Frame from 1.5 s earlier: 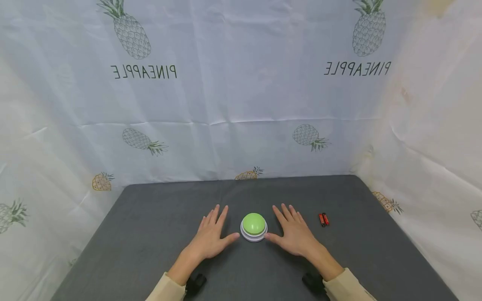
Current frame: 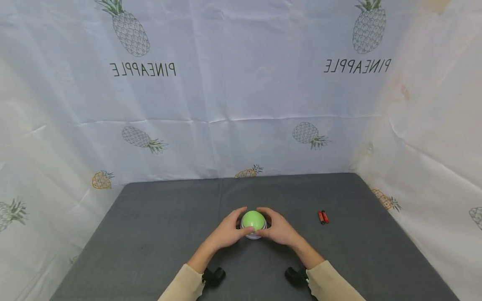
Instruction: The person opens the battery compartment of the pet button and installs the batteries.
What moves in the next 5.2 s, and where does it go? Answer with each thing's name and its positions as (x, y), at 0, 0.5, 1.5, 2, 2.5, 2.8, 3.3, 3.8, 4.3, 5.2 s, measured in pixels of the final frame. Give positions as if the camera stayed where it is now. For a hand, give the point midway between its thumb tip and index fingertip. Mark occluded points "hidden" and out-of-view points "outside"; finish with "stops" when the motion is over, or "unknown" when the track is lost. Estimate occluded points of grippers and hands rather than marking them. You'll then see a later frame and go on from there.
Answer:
green and white pet button: (253, 224) (253, 223) (253, 209) (254, 207) (252, 200) (253, 203) (252, 210) (255, 206) (256, 206) (250, 202)
white battery cover: hidden hidden hidden hidden hidden hidden (258, 209) (261, 204) (262, 202) (256, 199)
left hand: (250, 219) (248, 221) (249, 206) (249, 208) (246, 201) (246, 202) (247, 204) (249, 200) (255, 209) (252, 204)
right hand: (255, 223) (255, 221) (257, 207) (258, 203) (258, 201) (257, 203) (255, 206) (260, 203) stops

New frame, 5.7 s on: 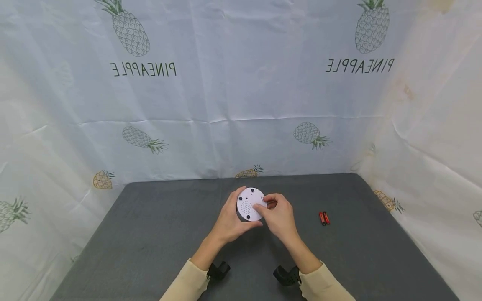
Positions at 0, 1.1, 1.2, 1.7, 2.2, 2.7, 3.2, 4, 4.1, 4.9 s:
white battery cover: (258, 201) (261, 197) (263, 196) (275, 193) (281, 193) (280, 199) (280, 202) stops
right hand: (259, 204) (264, 198) (266, 197) (278, 192) (283, 191) (283, 198) (283, 202) (292, 207) (296, 209) (321, 217)

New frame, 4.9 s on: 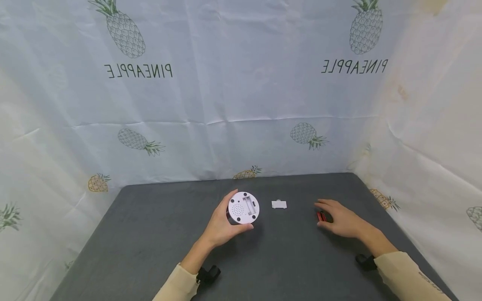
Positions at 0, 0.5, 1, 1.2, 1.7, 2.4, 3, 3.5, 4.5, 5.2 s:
red and black battery: (323, 216) (323, 216) (323, 216) (323, 215) (318, 215) (293, 217) (278, 212) (266, 205) (252, 213) (253, 215)
right hand: (318, 216) (325, 217) (323, 219) (323, 220) (319, 217) (293, 217) (278, 211) (265, 204) (251, 209) (251, 207)

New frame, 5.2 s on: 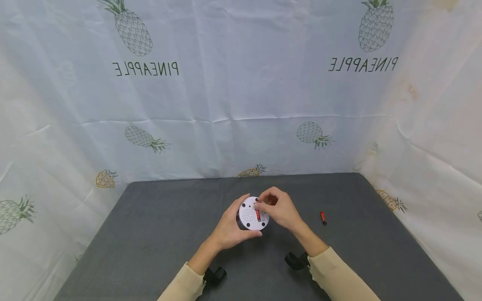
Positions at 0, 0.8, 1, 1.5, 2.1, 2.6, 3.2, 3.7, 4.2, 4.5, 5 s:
red and black battery: (323, 218) (323, 218) (323, 218) (323, 218) (323, 218) (323, 218) (323, 218) (323, 218) (321, 217) (315, 215) (302, 215)
right hand: (256, 206) (254, 207) (255, 206) (263, 208) (284, 216) (305, 216) (321, 219) (323, 221) (321, 220) (316, 218) (302, 220)

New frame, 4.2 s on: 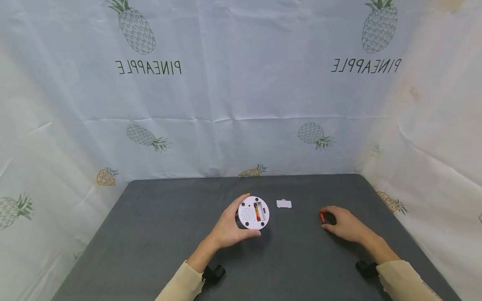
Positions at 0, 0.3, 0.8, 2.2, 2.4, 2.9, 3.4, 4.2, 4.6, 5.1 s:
red and black battery: (322, 217) (317, 215) (303, 216) (271, 213) (268, 213) (264, 214) stops
right hand: (322, 221) (317, 219) (303, 221) (269, 217) (265, 217) (262, 219) (264, 214) (262, 213) (265, 212) (275, 206)

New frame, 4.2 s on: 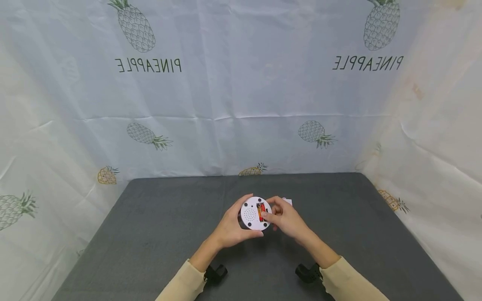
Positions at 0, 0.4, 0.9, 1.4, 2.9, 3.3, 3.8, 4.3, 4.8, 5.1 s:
white battery cover: (287, 201) (287, 201) (287, 201) (283, 202) (284, 208) (279, 209) (275, 208) (274, 203) (267, 204) (262, 207)
right hand: (262, 212) (265, 211) (276, 204) (284, 199) (286, 207) (282, 209) (277, 210) (277, 205) (271, 204) (265, 208)

